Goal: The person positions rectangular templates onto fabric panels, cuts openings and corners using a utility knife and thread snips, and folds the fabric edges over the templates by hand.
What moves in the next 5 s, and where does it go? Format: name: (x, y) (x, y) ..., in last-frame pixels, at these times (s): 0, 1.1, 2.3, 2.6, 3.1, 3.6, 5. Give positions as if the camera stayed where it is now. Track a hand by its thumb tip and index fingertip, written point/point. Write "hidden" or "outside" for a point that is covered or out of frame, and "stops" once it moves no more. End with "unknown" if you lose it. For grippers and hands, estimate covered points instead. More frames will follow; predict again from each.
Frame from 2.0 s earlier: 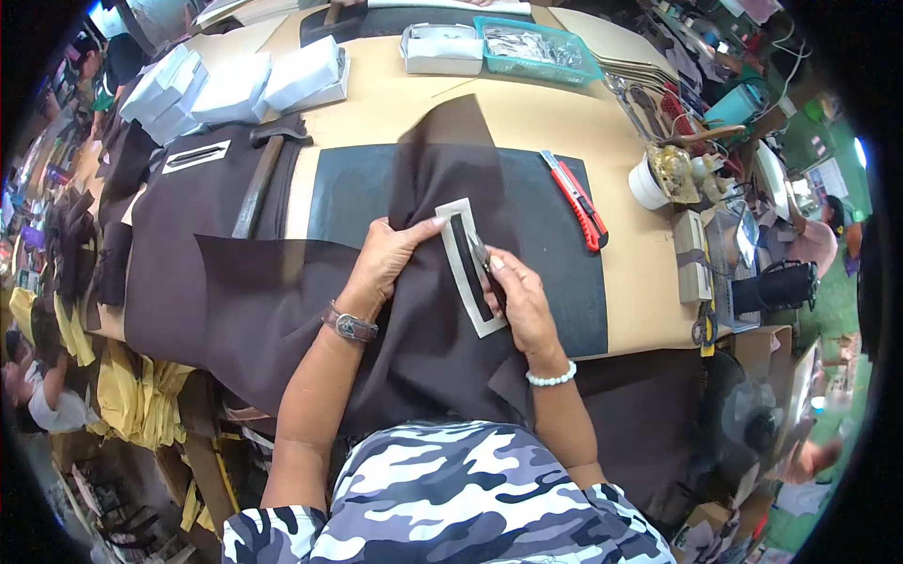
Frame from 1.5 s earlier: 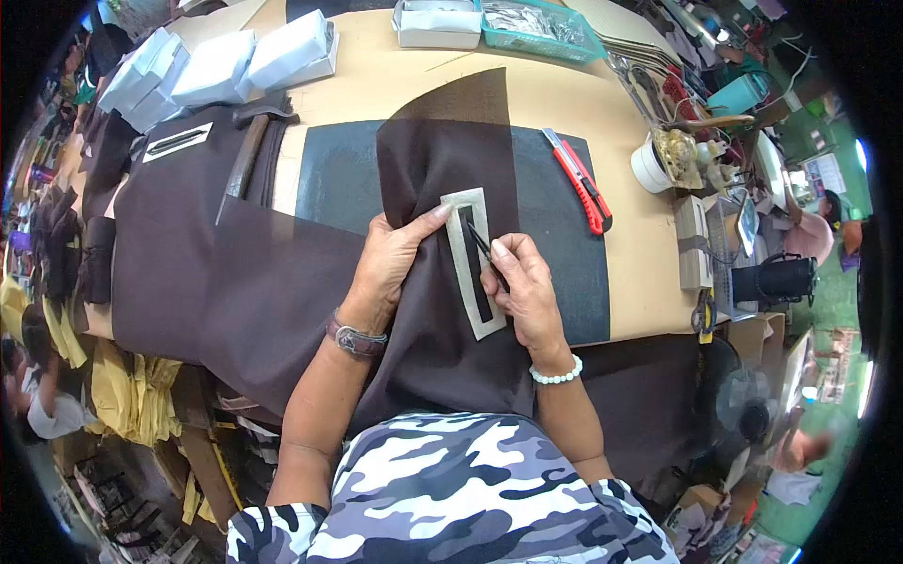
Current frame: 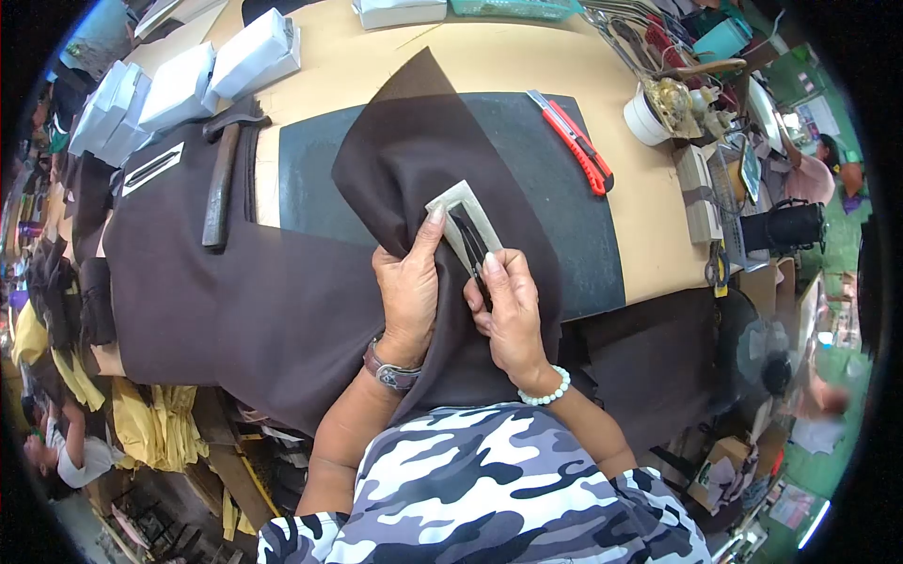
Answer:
dark brown fabric panel with white templates: (360, 289) (369, 280) (371, 291) (369, 290) (335, 280) (340, 340) (350, 271)
black thread snips: (474, 258) (481, 240) (529, 262) (534, 220) (515, 261) (492, 307) (496, 258)
left hand: (432, 210)/(440, 207) (450, 215)/(457, 214) (483, 221)/(495, 215) (493, 231)/(502, 217) (434, 185)/(438, 176) (390, 289)/(416, 272) (440, 202)/(438, 192)
right hand: (489, 256)/(484, 271) (496, 243)/(492, 257) (524, 248)/(507, 220) (521, 224)/(518, 205) (510, 259)/(510, 246) (490, 307)/(476, 283) (499, 244)/(493, 242)

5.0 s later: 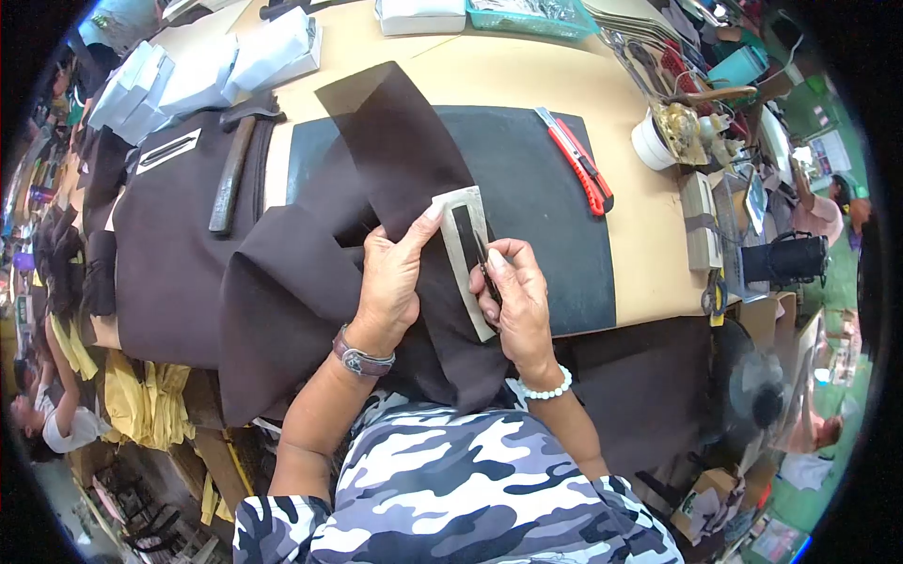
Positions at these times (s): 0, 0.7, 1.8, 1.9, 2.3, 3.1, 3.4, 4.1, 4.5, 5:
dark brown fabric panel with white templates: (346, 268) (349, 271) (348, 263) (348, 263) (361, 261) (369, 270) (371, 271) (369, 265) (365, 253) (363, 257)
black thread snips: (487, 268) (478, 263) (485, 269) (486, 269) (484, 265) (493, 267) (491, 264) (566, 244) (568, 249) (569, 256)
left hand: (436, 210)/(436, 199) (435, 226)/(440, 217) (448, 234)/(456, 223) (451, 236)/(459, 225) (449, 222)/(457, 213) (459, 250)/(462, 239) (458, 250)/(459, 238) (449, 215)/(449, 200) (455, 220)/(464, 208) (455, 220)/(461, 206)
right hand: (491, 254)/(486, 252) (486, 249)/(487, 253) (492, 254)/(495, 251) (493, 255)/(497, 252) (496, 266)/(497, 269) (508, 262)/(514, 265) (507, 261)/(512, 262) (559, 248)/(569, 237) (500, 247)/(497, 221) (470, 206)/(479, 200)

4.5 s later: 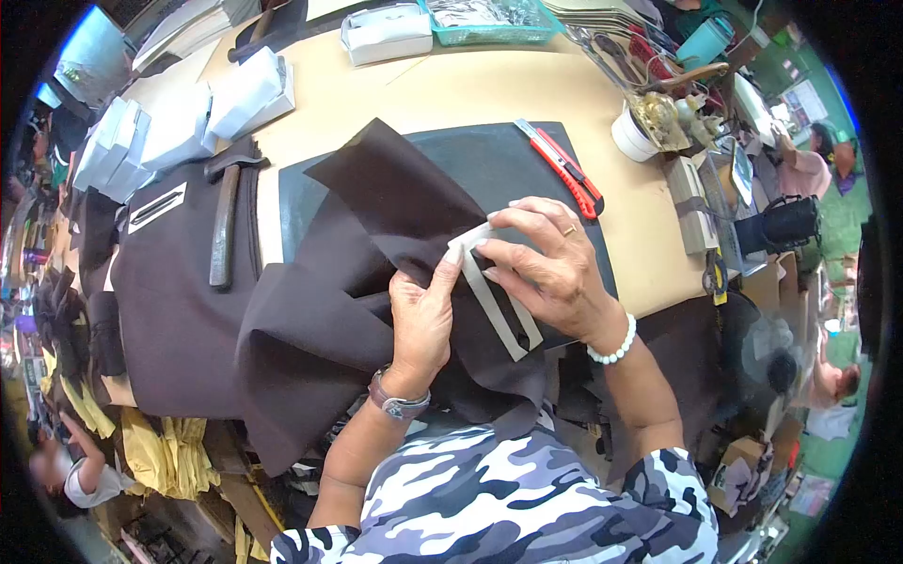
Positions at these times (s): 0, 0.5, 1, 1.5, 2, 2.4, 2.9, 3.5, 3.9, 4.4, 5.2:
dark brown fabric panel with white templates: (370, 296) (368, 300) (358, 314) (374, 310) (399, 374) (411, 372) (413, 362) (402, 371) (395, 368) (390, 368) (400, 368)
left hand: (452, 251)/(459, 237) (453, 252)/(456, 236) (428, 237)/(426, 220) (416, 359)/(384, 314) (386, 371)/(378, 333) (442, 318)/(440, 307) (425, 322)/(436, 311) (401, 328)/(394, 318) (394, 328)/(382, 308) (381, 325)/(373, 307) (385, 323)/(379, 305)
right hand: (500, 271)/(493, 247) (465, 235)/(473, 228) (477, 280)/(479, 252) (502, 286)/(495, 252) (483, 307)/(460, 275) (485, 311)/(474, 276) (503, 315)/(499, 286) (452, 306)/(449, 245) (408, 307)/(396, 248) (412, 311)/(409, 246) (412, 310)/(418, 243)

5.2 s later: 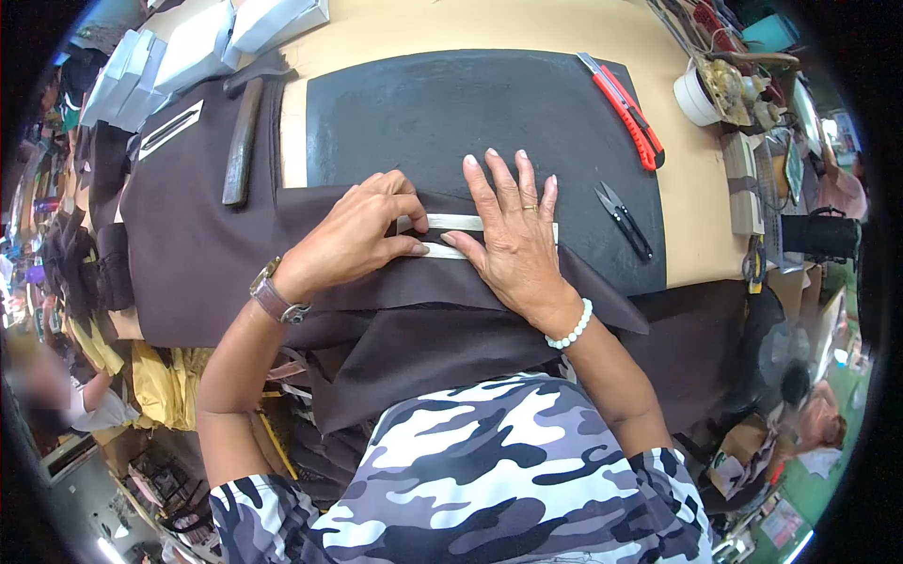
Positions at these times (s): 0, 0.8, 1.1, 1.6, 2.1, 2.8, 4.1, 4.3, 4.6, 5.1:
dark brown fabric panel with white templates: (430, 303) (427, 306) (423, 309) (407, 311) (408, 310) (325, 25) (410, 180) (416, 191) (417, 179) (423, 177)
left hand: (418, 250)/(413, 230) (410, 254)/(418, 243) (409, 256)/(416, 246) (381, 274)/(380, 259) (373, 284)/(371, 262) (353, 122)/(297, 59) (181, 255)/(227, 217) (276, 289)/(216, 254) (428, 241)/(427, 227) (466, 216)/(457, 215)
right hand: (449, 238)/(466, 163) (446, 239)/(441, 175) (435, 240)/(426, 178) (411, 246)/(416, 171) (366, 218)/(368, 188) outside (591, 124)/(583, 112) (601, 189)/(595, 163) (511, 198)/(501, 173) (498, 222)/(480, 186)

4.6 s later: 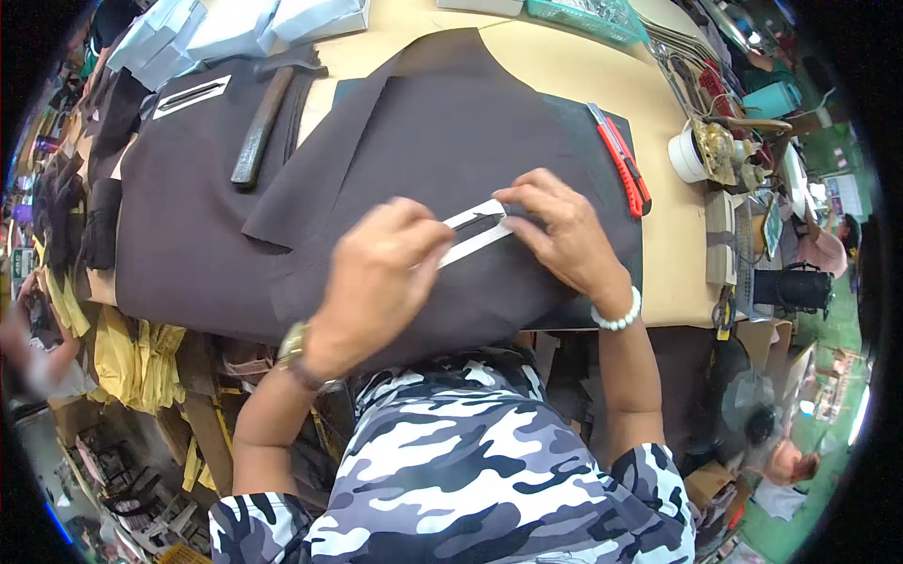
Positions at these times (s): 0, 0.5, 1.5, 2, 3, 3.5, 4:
dark brown fabric panel with white templates: (437, 190) (438, 191) (401, 187) (385, 198) (369, 203) (354, 207) (346, 213)
left hand: (439, 248)/(442, 235) (470, 235)/(462, 232) (442, 263)/(444, 249) (401, 287)/(396, 281) (393, 293)/(386, 283) (380, 304)/(360, 285) (328, 290)/(289, 248)
right hand: (516, 222)/(511, 199) (498, 244)/(488, 208) (481, 224)/(484, 178) (437, 255)/(427, 186) (407, 266)/(396, 201) (395, 275)/(376, 213) (387, 211)/(386, 167)

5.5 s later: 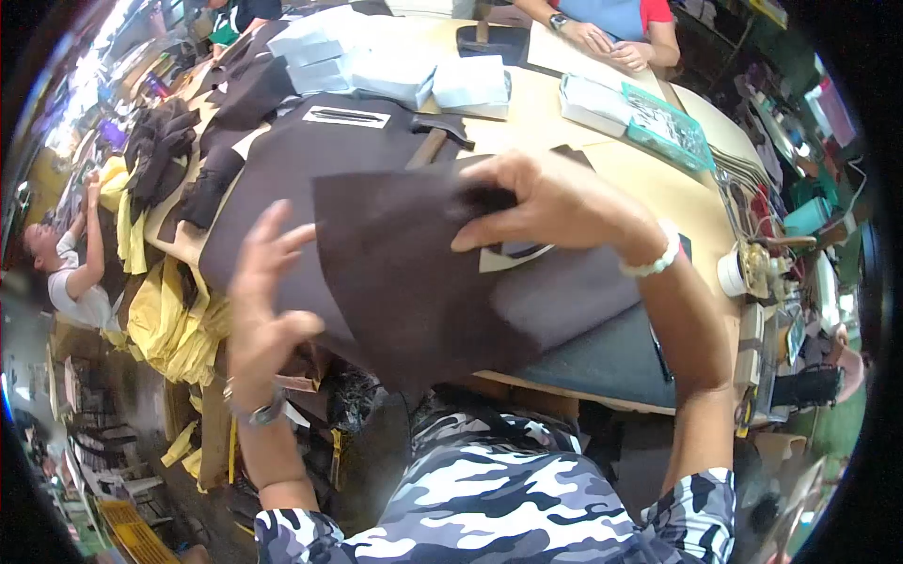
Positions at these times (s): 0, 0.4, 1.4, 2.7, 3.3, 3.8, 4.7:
dark brown fabric panel with white templates: (459, 275) (354, 262) (293, 254) (347, 220) stops
hammer: (430, 145) (430, 145) hidden hidden (461, 133) (406, 168) hidden
left hand: (326, 311)/(283, 207) (158, 248)/(158, 231) (161, 136)/(153, 141) (370, 106)/(344, 96) (387, 119)/(351, 112) (388, 118)/(352, 107) (441, 144)/(424, 113)
right hand: (460, 242)/(457, 203) (468, 217)/(462, 180) (390, 134)/(392, 109) (455, 125)/(462, 105) (504, 102)/(503, 62) (434, 160)/(439, 115) (667, 529)/(658, 547)

